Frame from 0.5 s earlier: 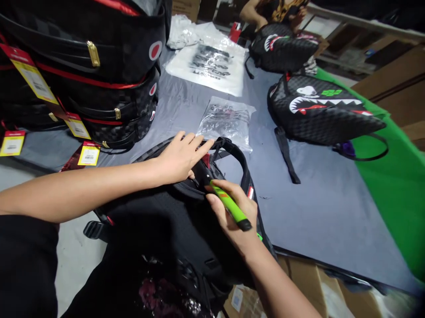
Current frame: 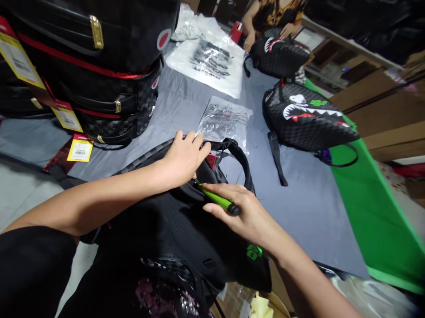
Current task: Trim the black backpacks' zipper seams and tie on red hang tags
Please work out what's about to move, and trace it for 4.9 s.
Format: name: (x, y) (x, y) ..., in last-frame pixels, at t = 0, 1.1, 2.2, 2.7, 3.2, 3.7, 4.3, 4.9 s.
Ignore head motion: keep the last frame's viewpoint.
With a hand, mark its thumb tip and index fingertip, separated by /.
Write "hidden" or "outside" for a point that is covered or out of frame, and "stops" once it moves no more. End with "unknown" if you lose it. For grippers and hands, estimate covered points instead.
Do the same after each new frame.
green and black thread trimmer pen: (218, 199) (213, 197) (212, 196) (203, 210) (182, 250) (177, 221) (172, 205) (163, 198)
black checkered backpack with green logo on strap: (186, 225) (184, 218) (185, 219) (185, 238) (190, 268) (184, 250) (179, 238) (171, 234)
left hand: (197, 172)/(208, 144) (197, 169)/(206, 144) (197, 170)/(206, 144) (172, 183)/(199, 134) (149, 195)/(182, 139) (142, 181)/(171, 144) (147, 175)/(152, 132) (145, 170)/(152, 133)
right hand: (204, 204)/(201, 188) (206, 198)/(194, 188) (206, 196)/(193, 187) (191, 209)/(188, 199) (170, 253)/(164, 233) (168, 224)/(164, 209) (163, 206)/(157, 195) (157, 199)/(151, 189)

